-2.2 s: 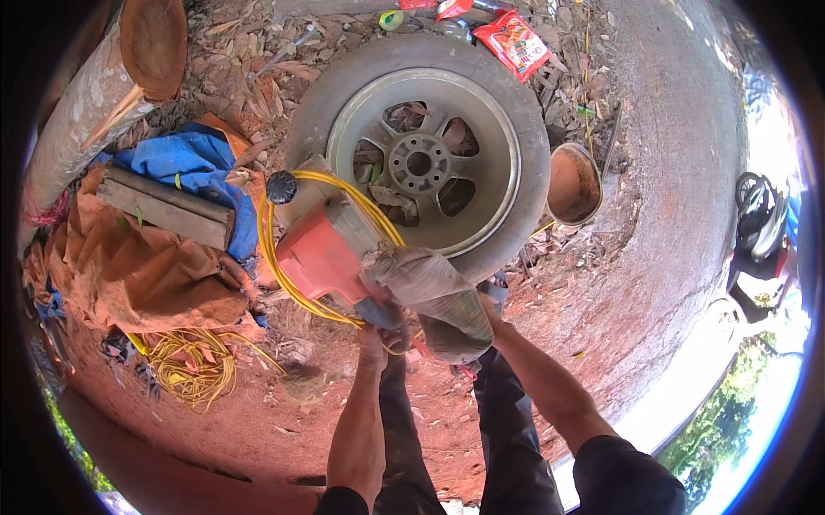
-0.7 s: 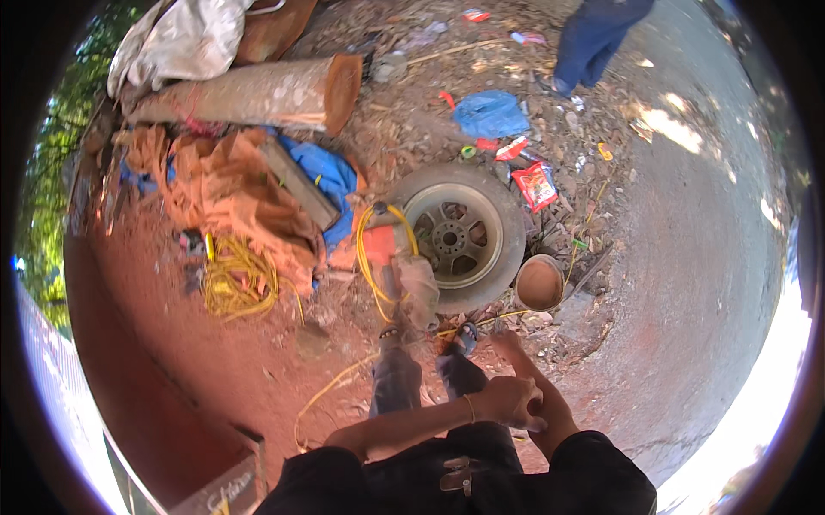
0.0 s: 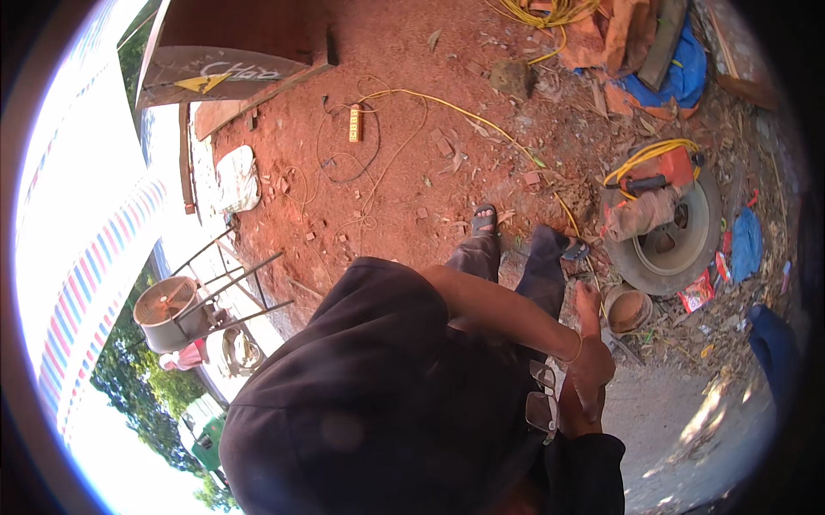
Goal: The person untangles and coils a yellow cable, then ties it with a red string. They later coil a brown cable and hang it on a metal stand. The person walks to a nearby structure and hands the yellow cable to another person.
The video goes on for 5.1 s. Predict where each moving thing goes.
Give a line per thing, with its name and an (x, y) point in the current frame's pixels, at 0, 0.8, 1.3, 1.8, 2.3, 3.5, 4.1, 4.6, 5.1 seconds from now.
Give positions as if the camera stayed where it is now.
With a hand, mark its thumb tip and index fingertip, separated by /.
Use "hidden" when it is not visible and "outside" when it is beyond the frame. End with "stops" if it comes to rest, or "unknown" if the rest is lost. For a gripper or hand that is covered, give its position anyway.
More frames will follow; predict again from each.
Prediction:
yellow cable with black plug end: (374, 193) (374, 193) (374, 193) (374, 193) (374, 193) (278, 331) (288, 401) (230, 435) (194, 354)
left hand: (583, 411)/(584, 381) (345, 271)/(348, 274) (385, 334)/(392, 337) (326, 305)/(334, 307) (371, 322)/(379, 324) (220, 305)/(221, 311) unknown
right hand: (577, 280)/(574, 285) (541, 276)/(543, 277) (514, 272)/(519, 274) (359, 215)/(370, 210) (372, 197)/(375, 193) (217, 311)/(219, 316) (259, 375)/(257, 372) (219, 408)/(216, 393) (188, 381)/(193, 379)

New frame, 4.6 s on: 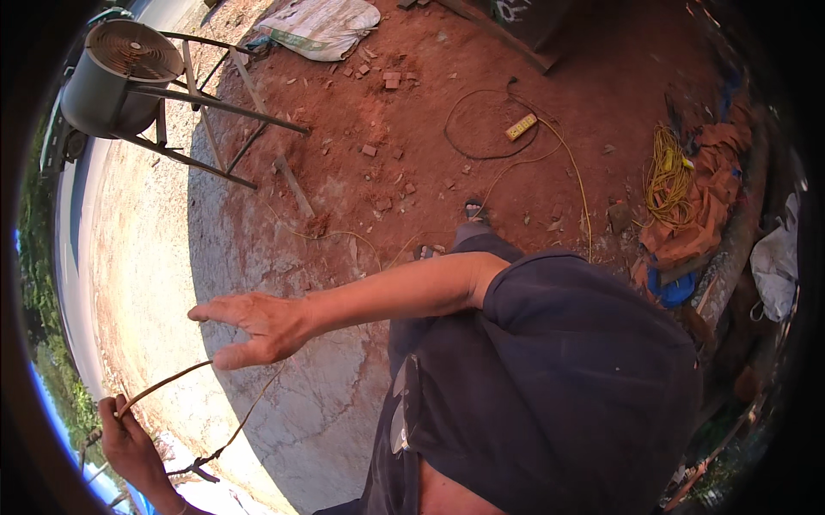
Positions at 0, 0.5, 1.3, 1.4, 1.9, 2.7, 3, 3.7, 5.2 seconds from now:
yellow cable with black plug end: (148, 390) (145, 172) (350, 215) (340, 240) (309, 235) (185, 248) (117, 305) (181, 355) (189, 284)
left hand: (116, 405)/(116, 410) (52, 245)/(52, 220) (241, 294)/(228, 281) (308, 261)/(290, 229) (227, 307)/(210, 321) (120, 358)/(116, 361) (92, 351)/(90, 358) (130, 455)/(148, 455) (73, 385)/(78, 381)
right hand: (230, 370)/(202, 311) (197, 266)/(192, 257) (362, 208)/(377, 201) (325, 251)/(332, 236) (370, 175)/(374, 169) (400, 13)/(399, 19) (318, 147)/(323, 93) (352, 191)/(366, 185) (251, 187)/(250, 181)

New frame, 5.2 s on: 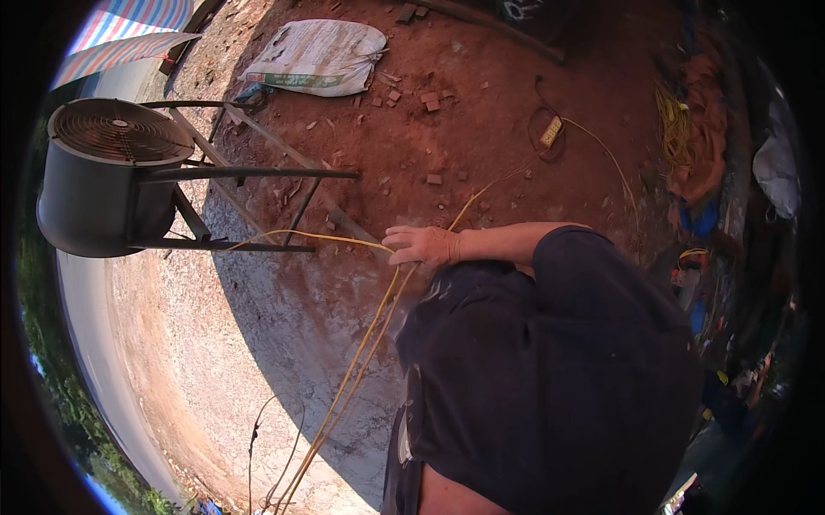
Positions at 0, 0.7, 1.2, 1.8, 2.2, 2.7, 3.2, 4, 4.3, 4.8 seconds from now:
yellow cable with black plug end: (342, 393) (132, 403) (176, 378) (182, 464) (247, 374) (246, 360) (186, 385) (187, 461) (172, 476) (129, 376)
left hand: outside (163, 443)/(180, 441) (179, 407)/(182, 401) (172, 460)/(184, 464) (223, 392)/(242, 393) (245, 366)/(250, 362) (191, 391)/(194, 384) (176, 496)/(182, 493) (142, 475)/(151, 476) (131, 384)/(147, 380)
right hand: (403, 264)/(398, 258) (202, 450)/(201, 444) (231, 324)/(233, 316) (464, 219)/(478, 218) (273, 371)/(284, 366) (279, 386)/(284, 377) (320, 355)/(320, 344) (461, 194)/(473, 193) (346, 229)/(354, 221) (141, 379)/(134, 371)

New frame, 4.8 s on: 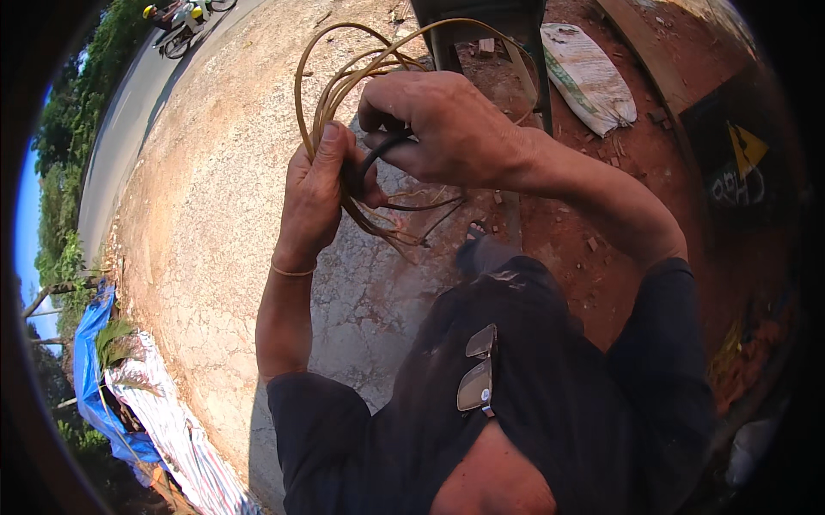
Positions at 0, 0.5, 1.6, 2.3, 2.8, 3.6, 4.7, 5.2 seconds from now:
yellow cable with black plug end: (348, 109) (298, 155) (355, 24) (394, 48) (381, 61) (460, 73) (480, 70) (502, 83)
left hand: (332, 122)/(361, 152) (340, 112)/(339, 101) (323, 49)/(319, 48) (393, 101)/(392, 86) (364, 96)/(365, 104) (431, 88)/(429, 91) (453, 81)/(457, 79) (452, 75)/(458, 81)
right hand: (378, 141)/(387, 117) (334, 107)/(307, 53) (440, 37)/(438, 28) (413, 8)/(406, 27) (422, 47)/(411, 55) (475, 93)/(479, 91) (514, 75)/(499, 83) (528, 92)/(520, 97)

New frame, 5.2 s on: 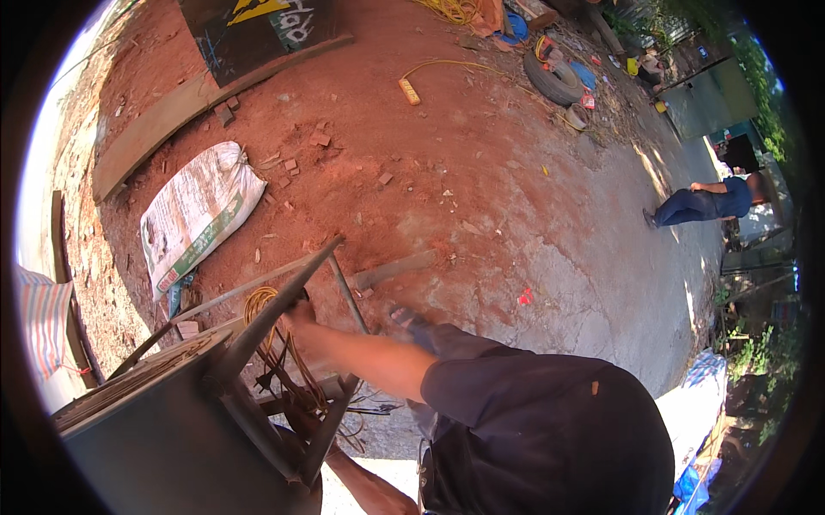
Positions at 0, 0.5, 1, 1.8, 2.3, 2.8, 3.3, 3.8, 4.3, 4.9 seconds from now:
yellow cable with black plug end: (277, 341) (281, 327) (285, 323) (288, 352) (288, 352) (288, 352) hidden hidden hidden hidden
left hand: (292, 402)/(290, 391) (285, 380)/(285, 380) (287, 383)/(295, 386) (309, 399)/(294, 390) (312, 422)/(300, 423) (403, 377)/(406, 385) (410, 316)/(405, 323) (431, 233)/(427, 239) (526, 222)/(522, 227) (594, 178)/(586, 180)
right hand: (270, 303)/(277, 310) (282, 319)/(302, 331) (292, 314)/(305, 318) (516, 323)/(518, 331) (530, 332)/(531, 339) (745, 246)/(747, 206) (779, 232)/(791, 221) (675, 246)/(677, 245) (587, 340)/(582, 344) (642, 266)/(637, 268)

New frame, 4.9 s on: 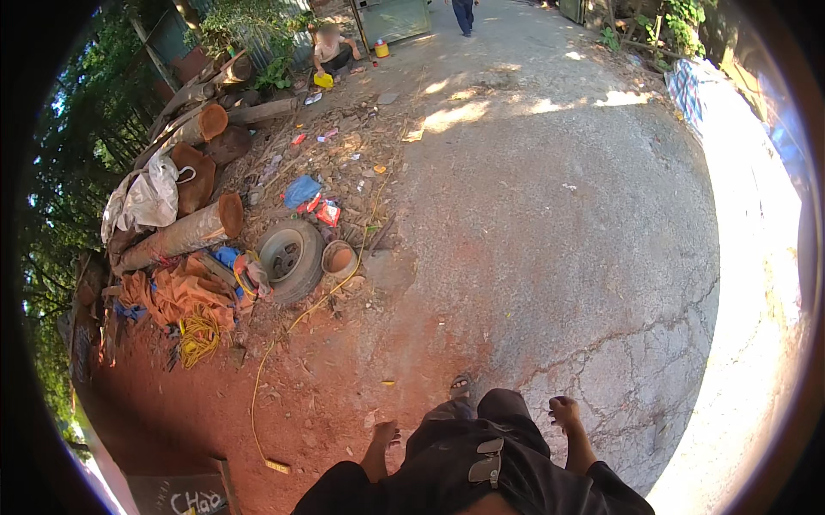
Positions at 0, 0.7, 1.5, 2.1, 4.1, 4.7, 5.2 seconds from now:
left hand: (397, 419)/(398, 423) (440, 262)/(439, 269) (466, 122)/(466, 128) (466, 100)/(466, 103) (463, 27)/(463, 29) (450, 15)/(450, 16) (454, 14)/(455, 15)
right hand: (552, 401)/(551, 403) (573, 256)/(571, 262) (560, 156)/(559, 161) (556, 63)/(557, 67) (497, 18)/(497, 20) (486, 17)/(486, 18) (478, 7)/(479, 9)

